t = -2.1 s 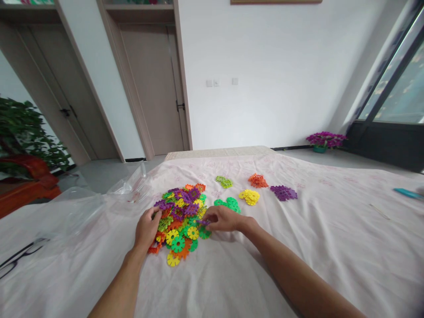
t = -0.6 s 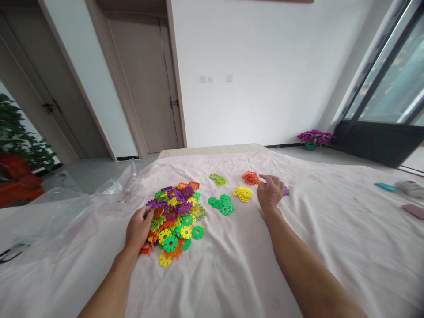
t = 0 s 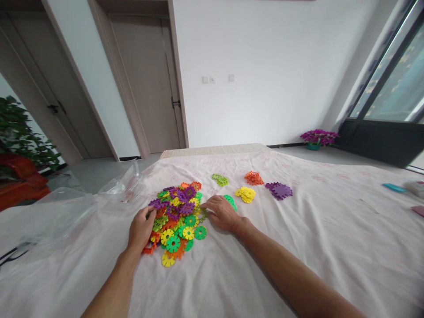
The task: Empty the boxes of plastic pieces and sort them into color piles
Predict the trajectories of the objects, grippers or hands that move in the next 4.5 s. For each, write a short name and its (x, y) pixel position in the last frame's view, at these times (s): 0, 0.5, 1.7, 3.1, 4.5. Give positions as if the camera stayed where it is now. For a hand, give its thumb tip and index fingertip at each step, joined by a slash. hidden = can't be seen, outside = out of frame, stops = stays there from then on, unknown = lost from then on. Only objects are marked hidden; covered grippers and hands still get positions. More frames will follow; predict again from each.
lime green plastic piece: (203, 214) (203, 219) (224, 180) stops
right hand: (211, 214)/(200, 209) (207, 216)/(199, 216) (216, 196)/(214, 192) (209, 201)/(218, 210) (217, 196)/(217, 199)

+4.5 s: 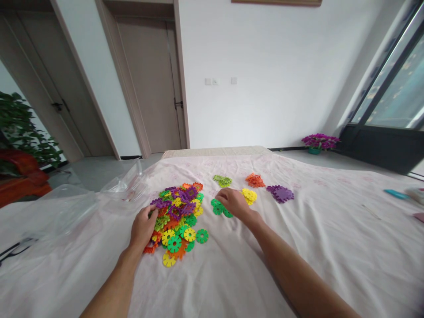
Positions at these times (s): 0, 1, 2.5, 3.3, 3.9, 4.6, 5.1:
yellow plastic snowflake disc: (198, 211) (198, 213) (236, 195) (236, 195) (236, 195) hidden hidden
yellow plastic snowflake disc: hidden hidden (197, 215) (241, 191) hidden hidden hidden
purple plastic lattice square: (188, 209) (188, 209) (188, 209) (188, 209) (188, 209) (212, 193) (254, 193)
right hand: (219, 197)/(219, 200) (200, 212)/(198, 213) (197, 223)/(199, 219) (241, 188)/(238, 184) (196, 221)/(189, 210) (220, 191)/(217, 192) unknown

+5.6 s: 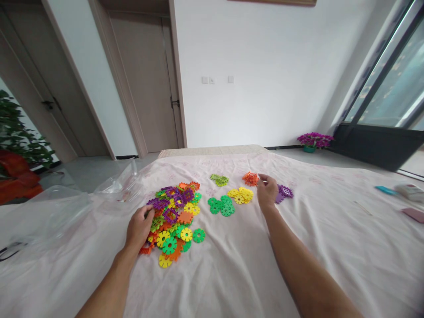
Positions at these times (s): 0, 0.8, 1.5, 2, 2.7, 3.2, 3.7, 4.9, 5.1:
orange toothed plastic square: (185, 217) (184, 217) (212, 199) (236, 183) (244, 181) stops
purple plastic square frame: (171, 216) (171, 216) (171, 216) (171, 216) (171, 216) (216, 196) (238, 180) (266, 186) (266, 186)

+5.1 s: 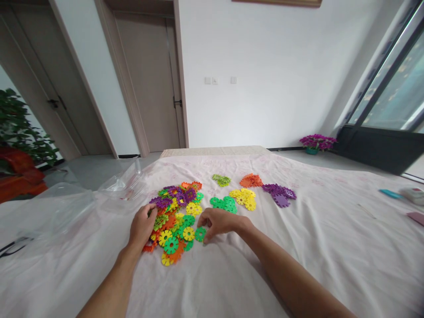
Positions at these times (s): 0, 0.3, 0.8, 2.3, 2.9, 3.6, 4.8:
green plastic snowflake disc: (201, 234) (202, 230) (219, 205) hidden hidden hidden hidden
yellow plastic snowflake disc: hidden (201, 235) (201, 235) (233, 190) hidden hidden hidden
right hand: (206, 242)/(200, 227) (205, 236)/(203, 225) (220, 201)/(218, 200) (232, 191)/(229, 190) (197, 217)/(192, 212) (200, 215)/(199, 216) unknown

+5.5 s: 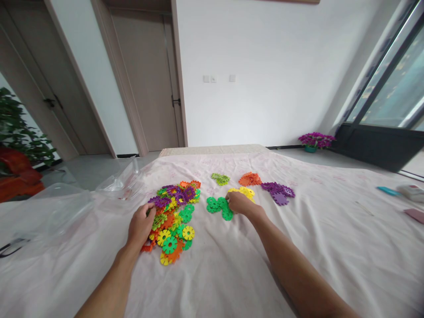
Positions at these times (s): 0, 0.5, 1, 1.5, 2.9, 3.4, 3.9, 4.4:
yellow plastic snowflake disc: (188, 232) (188, 232) (190, 229) (219, 198) hidden hidden hidden hidden
green plastic snowflake disc: hidden hidden hidden (187, 226) (189, 222) (216, 202) hidden hidden
right hand: (234, 205)/(227, 202) (214, 211)/(207, 206) (195, 232)/(195, 225) (224, 197)/(225, 200) (194, 224)/(195, 222) (217, 200)/(215, 200) (190, 241)/(191, 233) (185, 252)/(189, 235)

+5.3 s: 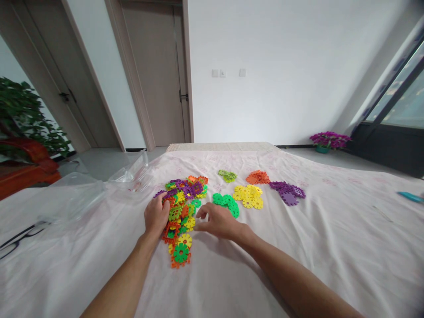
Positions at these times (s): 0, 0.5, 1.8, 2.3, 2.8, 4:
green plastic snowflake disc: (181, 253) (185, 241) hidden hidden hidden hidden
yellow plastic snowflake disc: (185, 240) hidden (232, 191) (246, 190) hidden hidden
right hand: (197, 227)/(199, 218) (183, 253)/(187, 235) (230, 188)/(229, 190) (246, 189)/(245, 189) (209, 209)/(210, 205) (202, 224)/(203, 215)

